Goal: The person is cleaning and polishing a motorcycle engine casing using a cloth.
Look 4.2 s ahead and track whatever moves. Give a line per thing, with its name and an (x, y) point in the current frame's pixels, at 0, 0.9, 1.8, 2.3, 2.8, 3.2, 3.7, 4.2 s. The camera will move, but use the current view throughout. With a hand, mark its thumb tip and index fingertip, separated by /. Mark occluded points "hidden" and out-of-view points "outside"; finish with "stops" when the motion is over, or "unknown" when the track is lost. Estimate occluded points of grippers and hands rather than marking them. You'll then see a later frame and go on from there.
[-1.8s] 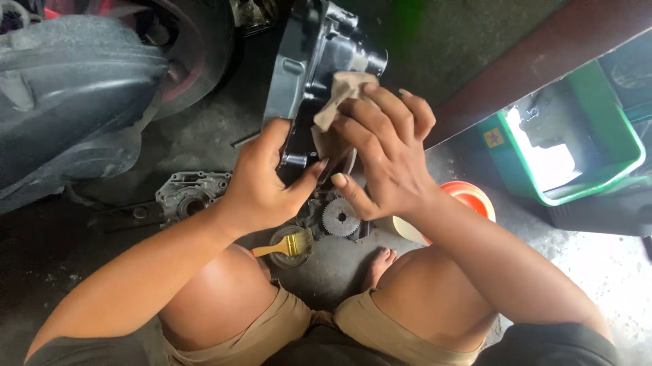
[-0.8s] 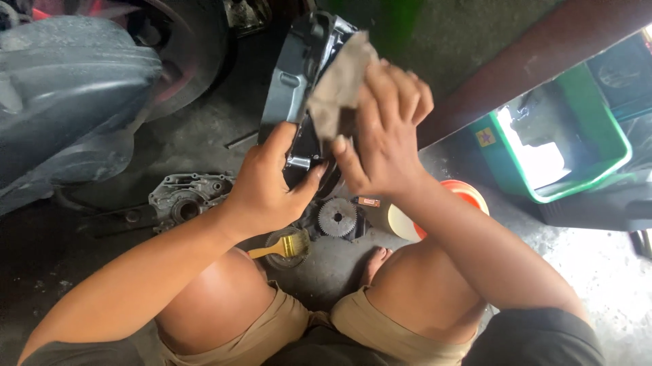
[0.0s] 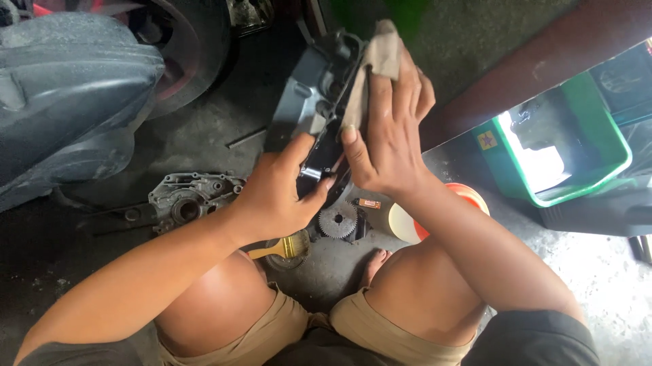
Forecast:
black engine casing: (321, 120) (318, 116) (308, 116) (320, 132) (306, 106) (302, 99) (308, 118) (304, 113)
beige cloth: (369, 76) (364, 78) (344, 74) (372, 80) (348, 80) (350, 77) (348, 57) (332, 100)
left hand: (331, 179)/(318, 160) (321, 171)/(304, 154) (313, 169)/(310, 136) (318, 172)/(311, 151) (311, 154)/(297, 131) (304, 155)/(284, 137) (314, 173)/(306, 144) (308, 165)/(300, 139)
right hand: (348, 130)/(370, 51) (352, 134)/(368, 66) (329, 161)/(335, 95) (386, 108)/(373, 56) (332, 149)/(364, 70) (306, 162)/(334, 84) (324, 140)/(346, 61) (324, 152)/(320, 103)

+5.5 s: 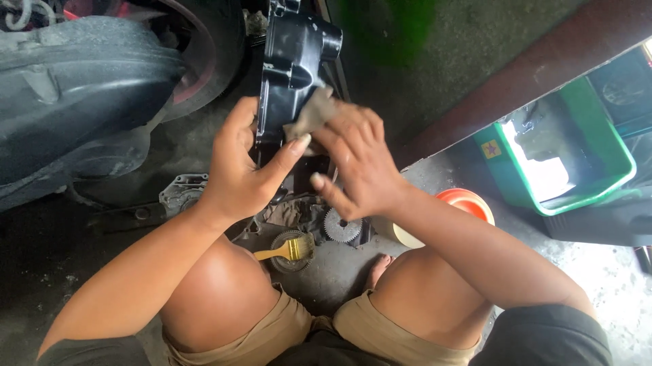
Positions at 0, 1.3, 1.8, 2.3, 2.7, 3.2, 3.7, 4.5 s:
black engine casing: (293, 97) (308, 118) (299, 111) (278, 109) (273, 99) (291, 104) (308, 104) (306, 107)
beige cloth: (314, 117) (347, 81) (318, 117) (320, 126) (296, 116) (309, 122) (295, 130) (295, 128)
left hand: (305, 141)/(296, 119) (289, 132)/(283, 154) (270, 116)/(281, 137) (242, 108)/(253, 136) (241, 107)/(257, 127) (255, 120)/(272, 137) (274, 149)/(282, 149) (276, 155)/(290, 144)
right hand: (316, 180)/(311, 128) (339, 146)/(348, 90) (300, 195)/(318, 137) (294, 186)/(320, 126) (285, 191)/(291, 127) (285, 218)/(292, 136) (297, 203)/(286, 137) (304, 202)/(285, 135)

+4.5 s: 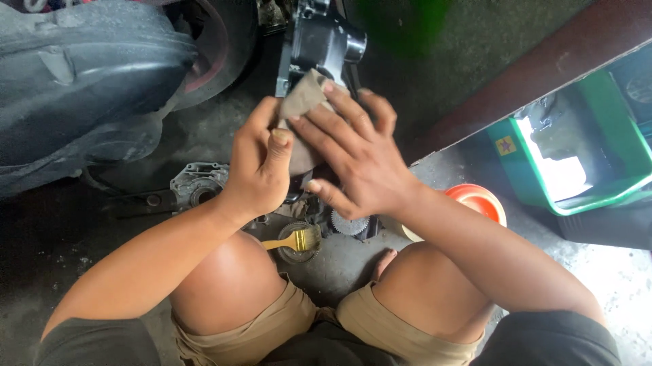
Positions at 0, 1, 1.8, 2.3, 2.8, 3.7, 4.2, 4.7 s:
black engine casing: (316, 89) (314, 92) (316, 104) (310, 94) (306, 93) (308, 102) (310, 103) (312, 111)
beige cloth: (304, 112) (318, 114) (321, 104) (320, 103) (311, 91) (323, 76) (326, 86) (331, 83)
left hand: (284, 137)/(298, 128) (280, 138)/(306, 130) (286, 141)/(319, 122) (268, 129)/(295, 139) (260, 123)/(298, 123) (283, 116)/(294, 129) (283, 116)/(299, 119) (289, 125)/(300, 133)
right hand: (311, 187)/(294, 119) (316, 189)/(307, 137) (316, 155)/(311, 98) (320, 173)/(305, 115) (307, 193)/(289, 130) (316, 151)/(315, 86) (319, 158)/(312, 103) (326, 147)/(323, 90)

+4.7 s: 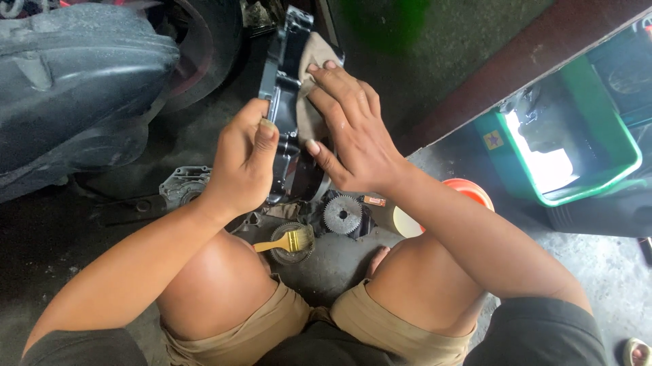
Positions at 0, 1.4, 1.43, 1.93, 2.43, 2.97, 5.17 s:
black engine casing: (295, 110) (315, 130) (314, 129) (313, 138) (310, 140) (299, 117) hidden
beige cloth: (314, 81) (352, 81) (351, 80) (352, 89) (339, 72) (348, 72) hidden
dark gray rag: (361, 228) (361, 228) (361, 228) (361, 228) (361, 228) (361, 228) (326, 211)
left hand: (272, 124)/(285, 132) (315, 157)/(301, 157) (315, 157)/(304, 156) (315, 163)/(305, 158) (311, 160)/(308, 149) (297, 133)/(291, 124) unknown
right hand: (311, 146)/(307, 89) (352, 101)/(353, 45) (353, 101)/(352, 44) (346, 107)/(341, 54) (355, 93)/(344, 41) (344, 97)/(361, 44) (315, 197)/(315, 189)

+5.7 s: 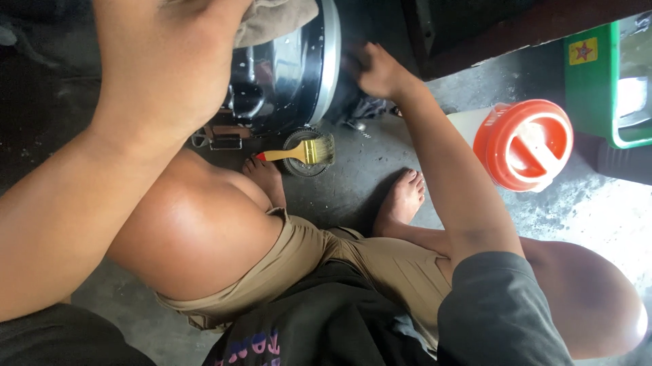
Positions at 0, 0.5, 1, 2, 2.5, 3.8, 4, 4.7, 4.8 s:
black engine casing: hidden hidden (300, 43) (352, 68) (362, 72) (393, 103) (413, 113) (404, 127) (399, 115)
beige cloth: hidden hidden outside (370, 49) (372, 19) (400, 71) (423, 80) (421, 110) (419, 94)
dark gray rag: (362, 91) (344, 93) (329, 124) (430, 124) (377, 105) (449, 86) (482, 96) hidden hidden
right hand: (343, 64)/(345, 58) (346, 62)/(355, 20) (327, 120)/(337, 103) (478, 172)/(550, 99) (369, 199)/(460, 61) (425, 158)/(508, 36) (458, 164)/(546, 62) (583, 278)/(608, 270) (619, 317)/(628, 303)

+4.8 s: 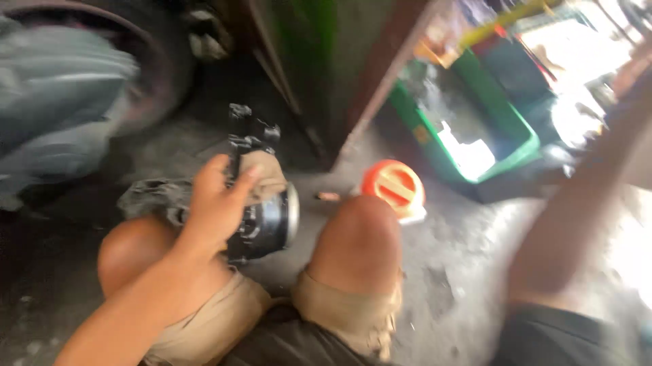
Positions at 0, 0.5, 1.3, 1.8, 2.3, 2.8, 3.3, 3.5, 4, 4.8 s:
black engine casing: (257, 188) (268, 186) (197, 158) (193, 138) (201, 132) (194, 133) (219, 135) (211, 130) (223, 118) (228, 113)
beige cloth: (263, 176) (275, 186) (195, 139) (201, 121) (214, 126) (208, 131) (222, 105) (220, 113) (206, 87) (246, 61)
left hand: (261, 170)/(240, 164) (269, 180)/(264, 180) (183, 120)/(183, 141) (165, 93)/(176, 129) (183, 90)/(170, 128) (173, 89)/(169, 128) (200, 86)/(212, 120) (194, 96)/(206, 106) (225, 115)/(221, 109) (232, 130)/(226, 118)
right hand: (431, 275)/(428, 263) (238, 323)/(235, 310) (205, 171)/(193, 124) (192, 179)/(186, 120) (206, 176)/(198, 134) (202, 182)/(190, 131) (211, 158)/(200, 107) (214, 166)/(199, 110) (224, 130)/(210, 73) (258, 75)/(251, 54)

